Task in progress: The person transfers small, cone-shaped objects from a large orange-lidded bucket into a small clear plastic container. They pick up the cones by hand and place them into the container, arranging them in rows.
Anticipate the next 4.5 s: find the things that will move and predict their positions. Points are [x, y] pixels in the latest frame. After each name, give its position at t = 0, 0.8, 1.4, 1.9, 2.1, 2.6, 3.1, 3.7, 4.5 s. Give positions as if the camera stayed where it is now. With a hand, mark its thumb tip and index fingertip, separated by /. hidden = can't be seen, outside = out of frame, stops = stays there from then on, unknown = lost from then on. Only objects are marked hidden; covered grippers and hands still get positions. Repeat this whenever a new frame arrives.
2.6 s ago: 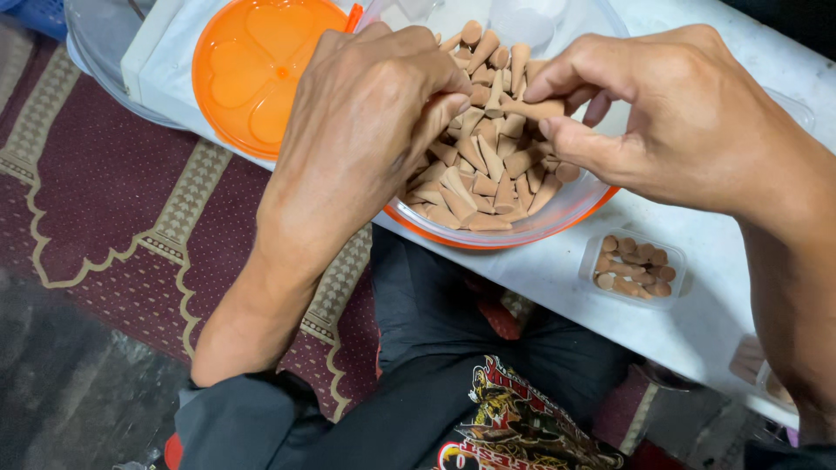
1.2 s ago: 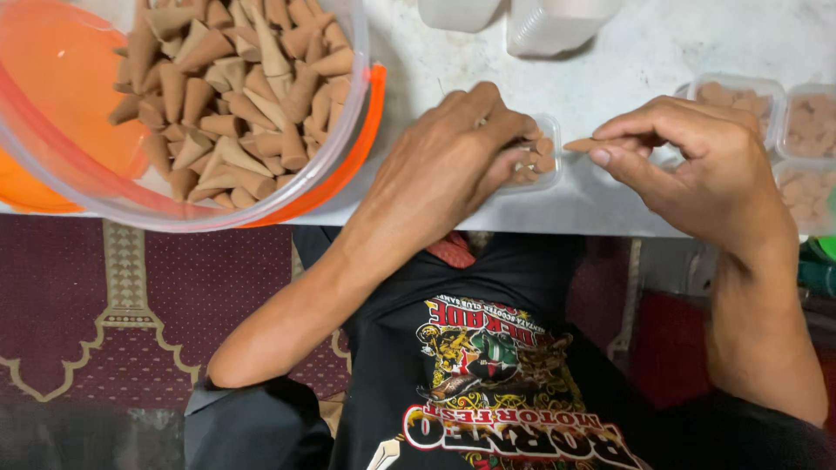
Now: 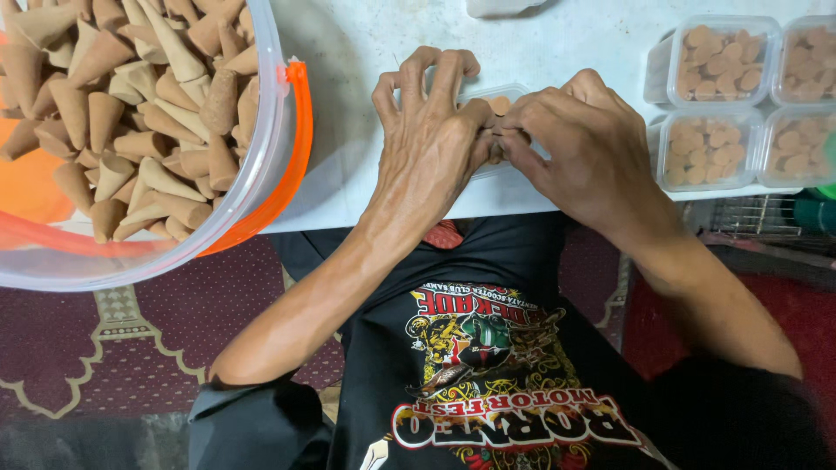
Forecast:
brown incense cone: hidden hidden hidden hidden hidden hidden hidden [40, 122] [494, 70]
left hand: [485, 135]/[471, 140] [481, 139]/[475, 134] [490, 148]/[468, 140] [200, 277]/[176, 203] outside outside outside [94, 140]/[71, 176] [393, 205]/[376, 235]
right hand: [509, 125]/[520, 137] [505, 128]/[511, 133] [506, 128]/[510, 127] [309, 97]/[332, 112] [53, 145]/[59, 139] [77, 77]/[85, 60] outside [66, 131]/[15, 88] [497, 88]/[531, 25]

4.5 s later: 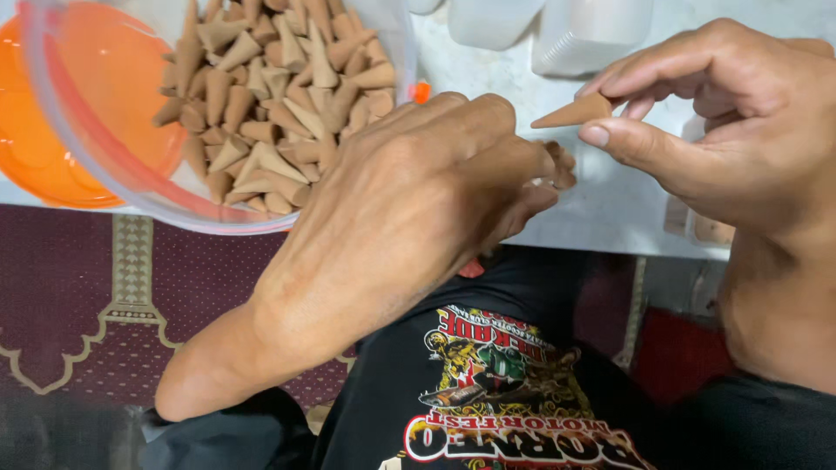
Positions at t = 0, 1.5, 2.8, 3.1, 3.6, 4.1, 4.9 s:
brown incense cone: [577, 114] [553, 178] hidden hidden hidden hidden hidden
brown incense cone: hidden hidden hidden hidden hidden [274, 64] [223, 52]
left hand: [504, 198]/[498, 214] [544, 162]/[525, 173] [542, 159]/[523, 167] [516, 193]/[516, 192] [190, 65]/[187, 50] [225, 95]/[198, 86] [149, 64]/[186, 19]
right hand: [578, 127]/[615, 84] [549, 181]/[561, 182] [570, 166]/[577, 174] [575, 102]/[573, 132] [343, 32]/[349, 67] [302, 37]/[283, 37] [255, 85]/[163, 2]

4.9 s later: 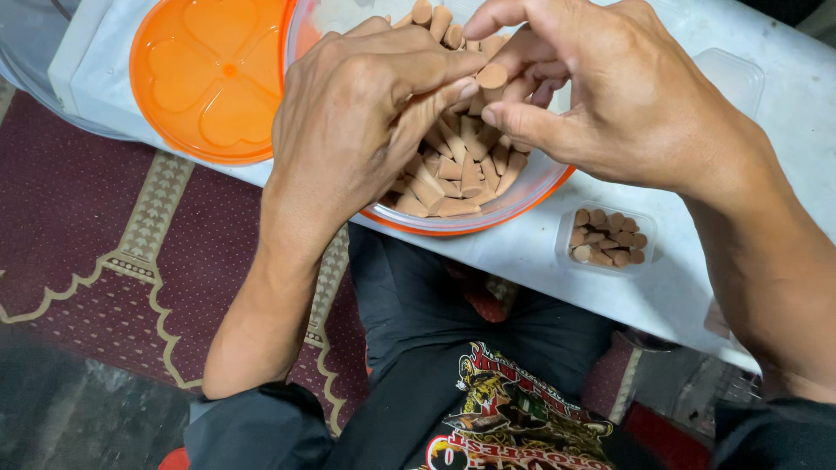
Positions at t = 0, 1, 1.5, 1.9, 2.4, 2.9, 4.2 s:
brown incense cone: [491, 81] [682, 225] [630, 238] [622, 235] [621, 234] hidden hidden
left hand: [473, 77]/[496, 54] [628, 249]/[665, 242] [607, 227]/[597, 228] [600, 228]/[592, 232] [608, 227]/[593, 235] [664, 251]/[671, 246] [405, 88]/[403, 61]
right hand: [495, 109]/[475, 37] [684, 227]/[695, 211] [627, 239]/[631, 236] [618, 239]/[625, 242] [620, 236]/[626, 244] [675, 218]/[683, 221] [442, 107]/[405, 74]

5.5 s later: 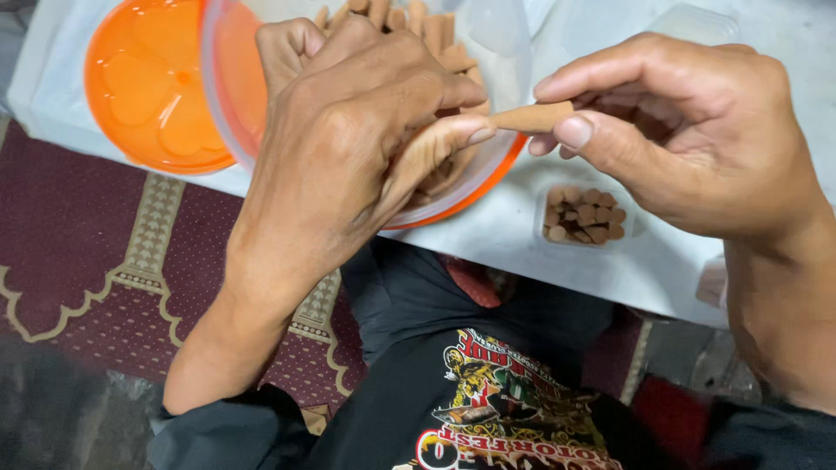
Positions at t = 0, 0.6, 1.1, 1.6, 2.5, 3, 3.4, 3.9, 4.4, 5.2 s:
brown incense cone: [533, 117] [636, 189] [675, 222] [652, 234] [603, 228] hidden hidden hidden hidden hidden
left hand: [480, 121]/[486, 100] [647, 217]/[641, 212] [571, 189]/[576, 166] [571, 201]/[575, 186] [588, 242]/[585, 240] [589, 236]/[576, 237] [597, 233]/[583, 241] [609, 230]/[588, 229] [597, 227]/[564, 242] [602, 229]/[584, 237]
right hand: [559, 123]/[551, 91] [646, 200]/[667, 183] [700, 219]/[685, 213] [662, 242]/[675, 235] [601, 227]/[609, 232] [604, 238]/[601, 232] [603, 241]/[602, 232] [625, 239]/[624, 232] [593, 238]/[604, 234] [597, 242]/[606, 228]

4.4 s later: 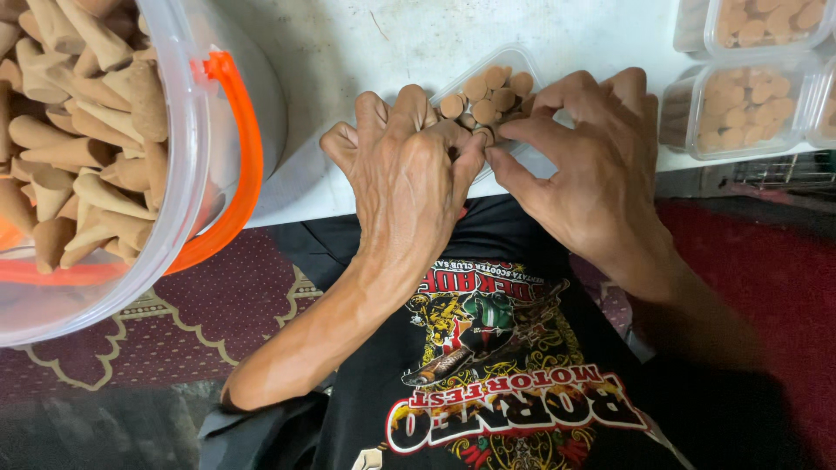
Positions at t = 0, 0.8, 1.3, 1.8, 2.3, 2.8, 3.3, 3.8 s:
left hand: [480, 132]/[450, 165] [486, 134]/[474, 149] [490, 133]/[479, 140] [469, 135]/[462, 148] [473, 149]/[461, 153] [481, 150]/[464, 144] [478, 158]/[447, 143] [379, 252]/[347, 220]
right hand: [488, 142]/[498, 133] [499, 143]/[501, 121] [501, 141]/[497, 133] [518, 131]/[514, 117] [499, 123]/[510, 110] [502, 123]/[520, 115] [511, 127]/[520, 117] [444, 132]/[458, 143]

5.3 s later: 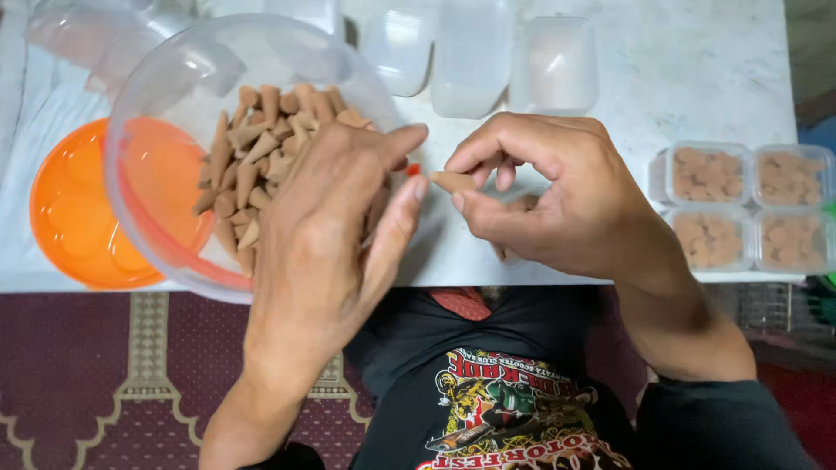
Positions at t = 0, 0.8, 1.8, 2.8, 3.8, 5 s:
brown incense cone: [453, 183] [564, 205] [531, 217] [509, 222] hidden hidden
left hand: [419, 182]/[417, 134] [557, 198]/[564, 196] [494, 215]/[494, 191] [487, 215]/[490, 197] [499, 215]/[499, 190] [399, 262]/[382, 216]
right hand: [466, 194]/[455, 184] [564, 216]/[575, 198] [536, 221]/[545, 209] [507, 226]/[509, 227] [571, 223]/[571, 210] [457, 161]/[451, 164]

